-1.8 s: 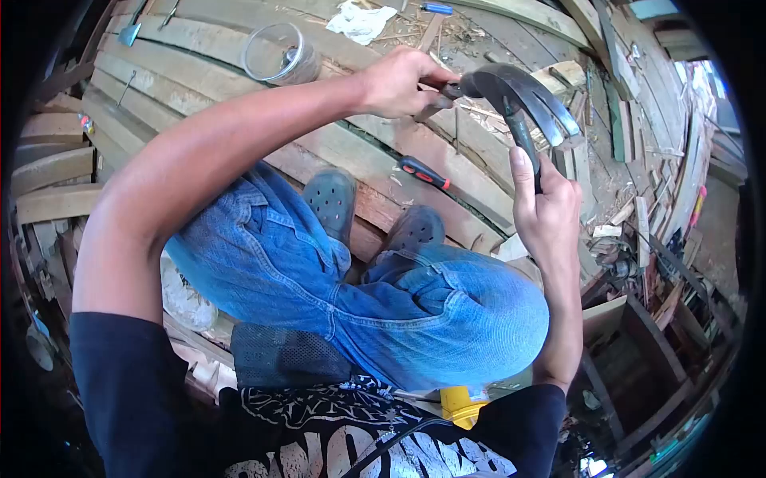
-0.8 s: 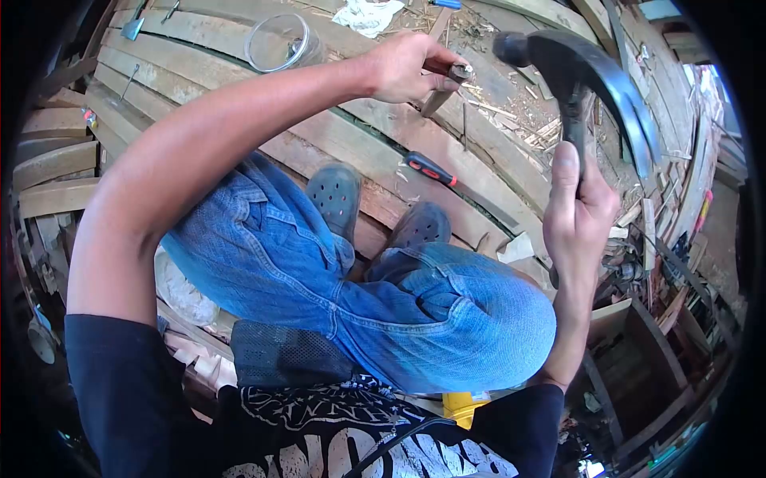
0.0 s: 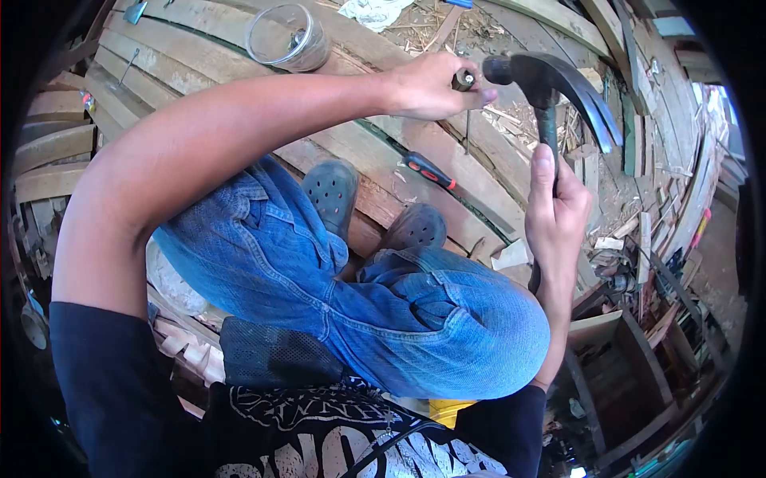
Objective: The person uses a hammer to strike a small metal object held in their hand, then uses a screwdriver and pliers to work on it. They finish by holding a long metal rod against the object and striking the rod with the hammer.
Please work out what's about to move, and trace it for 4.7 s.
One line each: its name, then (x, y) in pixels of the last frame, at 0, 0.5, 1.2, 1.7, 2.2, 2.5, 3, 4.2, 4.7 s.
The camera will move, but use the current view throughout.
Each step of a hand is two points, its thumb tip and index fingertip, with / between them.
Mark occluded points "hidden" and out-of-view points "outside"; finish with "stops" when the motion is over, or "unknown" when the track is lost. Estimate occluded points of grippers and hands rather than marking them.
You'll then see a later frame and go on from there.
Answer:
claw hammer: (546, 127) (584, 159) (606, 146) (605, 162) (590, 161) (583, 165) (596, 162) (626, 187) (586, 176)
short thick metal tool: (462, 81) (512, 98) (511, 111) (510, 116) (508, 119) stops
left hand: (493, 102)/(470, 99) (530, 103)/(512, 106) (517, 121)/(497, 122) (518, 126)/(494, 125) (518, 127)/(498, 127) (515, 126)/(498, 126) (512, 125)/(495, 127) (510, 126)/(490, 127) (511, 126)/(489, 128)
right hand: (538, 149)/(532, 178) (563, 179)/(554, 202) (600, 171)/(590, 207) (593, 185)/(581, 224) (587, 185)/(582, 212) (581, 192)/(578, 214) (582, 182)/(573, 211) (593, 203)/(578, 216) (578, 201)/(569, 219)

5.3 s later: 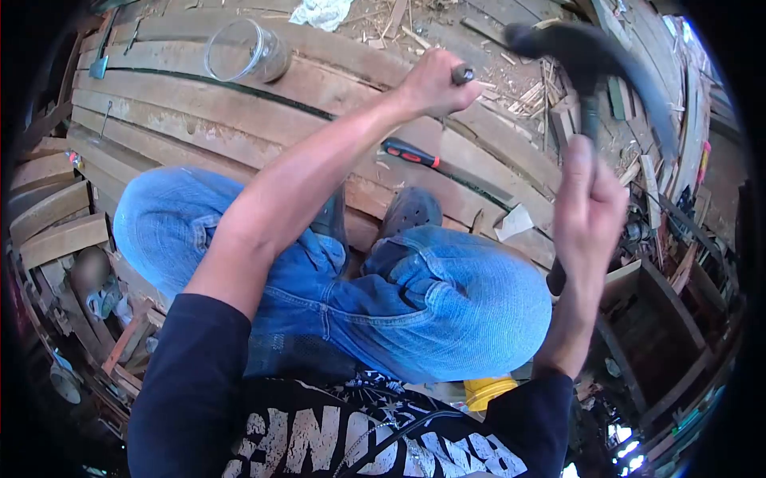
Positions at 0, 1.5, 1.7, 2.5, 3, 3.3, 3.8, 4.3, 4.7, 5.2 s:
claw hammer: (588, 117) (552, 123) (577, 127) (457, 94) (553, 90) (501, 74) (502, 74) (498, 75) (493, 67) (506, 66)
short thick metal tool: (462, 75) (457, 76) (432, 58) (409, 58) (433, 83) (426, 84) (429, 85) (430, 82) (427, 74) (416, 87)
thin metal rod: (442, 120) (442, 120) (442, 120) (435, 115) (504, 70) (454, 52) (466, 68) (467, 62) (463, 53) (480, 45)
left hand: (472, 83)/(452, 89) (470, 86)/(444, 88) (453, 80)/(423, 75) (444, 94)/(403, 75) (439, 113)/(429, 105) (432, 111)/(461, 83) (436, 115)/(425, 103) (431, 110)/(437, 101) (444, 100)/(456, 70) (452, 74)/(454, 57)
right hand: (571, 139)/(558, 174) (543, 141)/(542, 170) (538, 122)/(538, 155) (443, 114)/(451, 120) (491, 86)/(483, 76) (443, 71)/(440, 63) (442, 74)/(436, 70) (438, 76)/(438, 69) (444, 64)/(441, 55) (456, 65)/(459, 53)

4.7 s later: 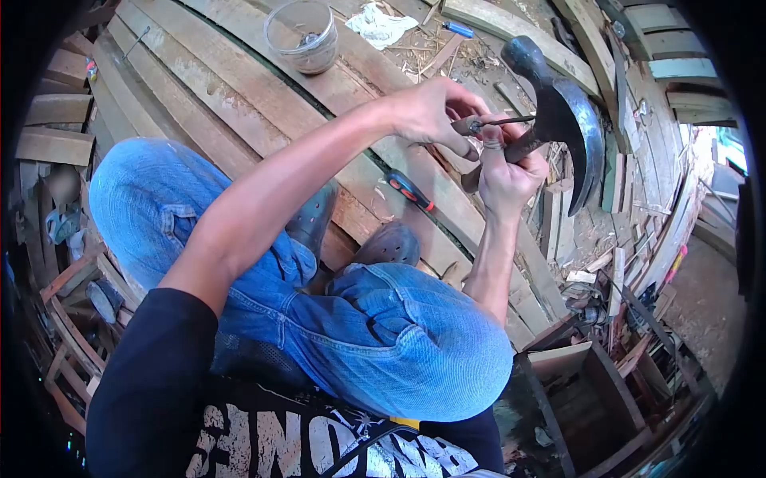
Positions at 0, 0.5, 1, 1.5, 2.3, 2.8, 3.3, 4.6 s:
claw hammer: (528, 142) (536, 144) (510, 147) (503, 130) (519, 120) (516, 125) (511, 124) (581, 177)
short thick metal tool: (464, 127) (453, 135) (451, 132) (450, 133) (485, 118) (477, 122) (481, 122) (529, 122)
thin metal rod: (506, 121) (523, 119) (514, 86) (517, 91) (520, 83) (511, 82) (524, 70) (550, 89)
left hand: (471, 155)/(490, 131) (490, 135)/(493, 120) (490, 111)/(496, 106) (496, 108)/(503, 97) (515, 107)/(517, 98) (506, 105)/(510, 100) (516, 96)/(517, 91) (540, 108)/(538, 107)
right hand: (487, 125)/(487, 115) (494, 128)/(500, 119) (459, 129)/(483, 122) (461, 118)/(472, 116) (477, 121)/(488, 107) (479, 126)/(484, 120) (480, 121)/(482, 114) (585, 196)/(561, 204)

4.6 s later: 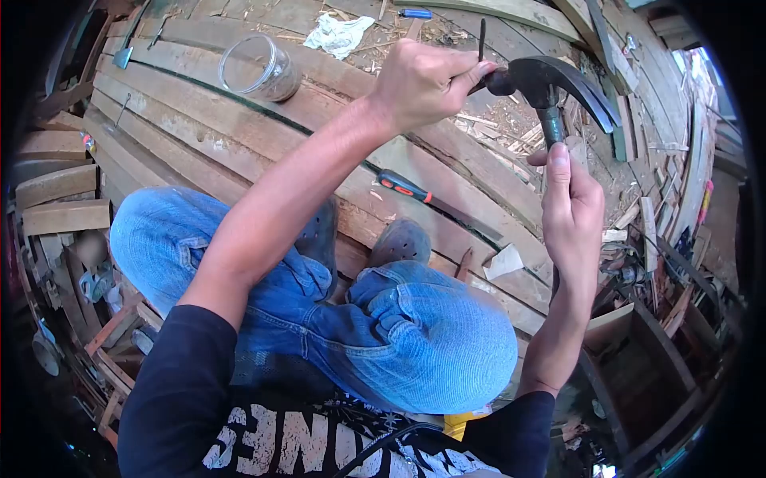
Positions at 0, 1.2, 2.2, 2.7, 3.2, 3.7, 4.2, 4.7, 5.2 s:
claw hammer: (553, 129) (476, 106) (545, 172) (547, 169) (574, 165) (550, 160) (534, 161) (566, 156) (560, 155)
short thick metal tool: (478, 86) (464, 91) (468, 114) (473, 109) (475, 109) (477, 110) (474, 102) hidden hidden
thin metal rod: (481, 43) (447, 53) (462, 96) (467, 88) (471, 84) (470, 89) (467, 78) (477, 77) (480, 74)
left hand: (485, 68)/(483, 68) (464, 73)/(459, 72) (464, 103)/(462, 106) (469, 98)/(457, 106) (469, 96)/(459, 105) (478, 92)/(462, 106) stops
right hand: (559, 149)/(541, 165) (437, 106)/(453, 100) (538, 184)/(513, 202) (536, 184)/(527, 219) (560, 184)/(544, 222) (547, 181)/(542, 212) (540, 182)/(535, 219) (550, 175)/(539, 214) (550, 175)/(538, 212)

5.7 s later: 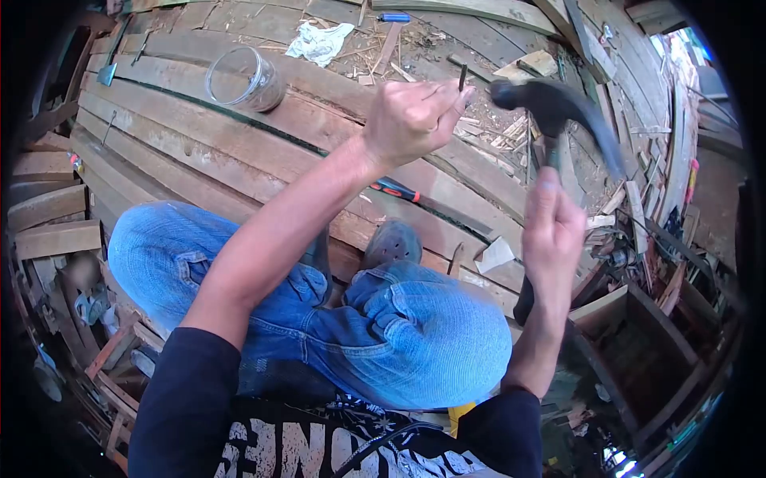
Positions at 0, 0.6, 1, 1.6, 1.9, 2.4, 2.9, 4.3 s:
claw hammer: (552, 153) (531, 152) (533, 148) (543, 152) (553, 151) (522, 149) (536, 154) (597, 126)
left hand: (465, 91)/(454, 99) (457, 91)/(453, 97) (460, 90)/(455, 98) (458, 95)/(454, 102) (456, 95)/(452, 99) (461, 89)/(457, 90) (459, 85)/(454, 83) (465, 89)/(460, 84)
right hand: (539, 173)/(529, 206) (533, 168)/(523, 197) (530, 164)/(529, 200) (537, 171)/(530, 213) (540, 171)/(529, 205) (518, 167)/(518, 206) (528, 166)/(520, 210) (607, 150)/(598, 214)

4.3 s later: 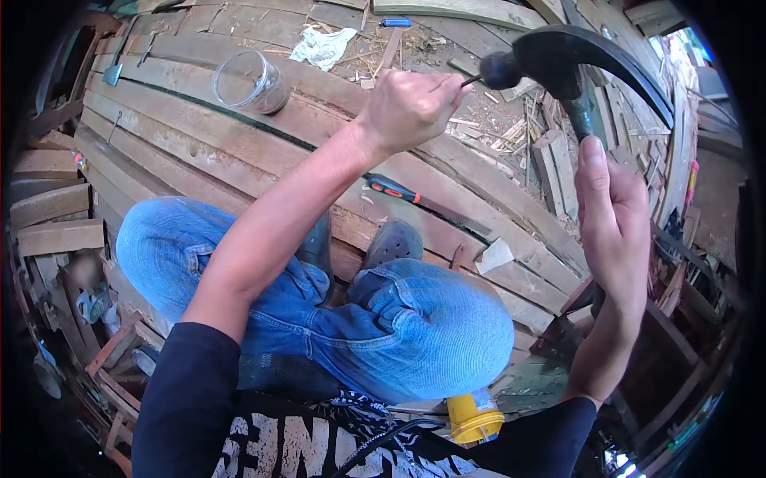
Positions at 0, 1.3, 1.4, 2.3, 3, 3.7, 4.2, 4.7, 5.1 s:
claw hammer: (584, 122) (597, 118) (638, 127) (605, 122) (622, 111) (712, 155) (723, 253) (662, 195) (551, 48)
short thick metal tool: hidden hidden hidden hidden hidden (443, 96) (423, 84) (421, 67) (438, 65)
thin metal rod: (469, 81) (473, 81) (477, 82) (486, 90) (485, 78) (448, 86) (458, 69) (444, 55) (451, 46)
left hand: (462, 92)/(457, 87) (465, 92)/(455, 91) (466, 94)/(458, 93) (470, 100)/(462, 99) (467, 95)/(460, 94) (450, 98)/(448, 86) (448, 81)/(447, 74) (445, 62)/(448, 60) (451, 59)/(446, 61)
right hand: (594, 143)/(588, 206) (602, 138)/(594, 204) (638, 147)/(614, 208) (605, 148)/(593, 209) (606, 123)/(586, 166) (694, 150)/(679, 178) (714, 253)/(683, 291) (657, 187)/(632, 240) (571, 61)/(559, 127)

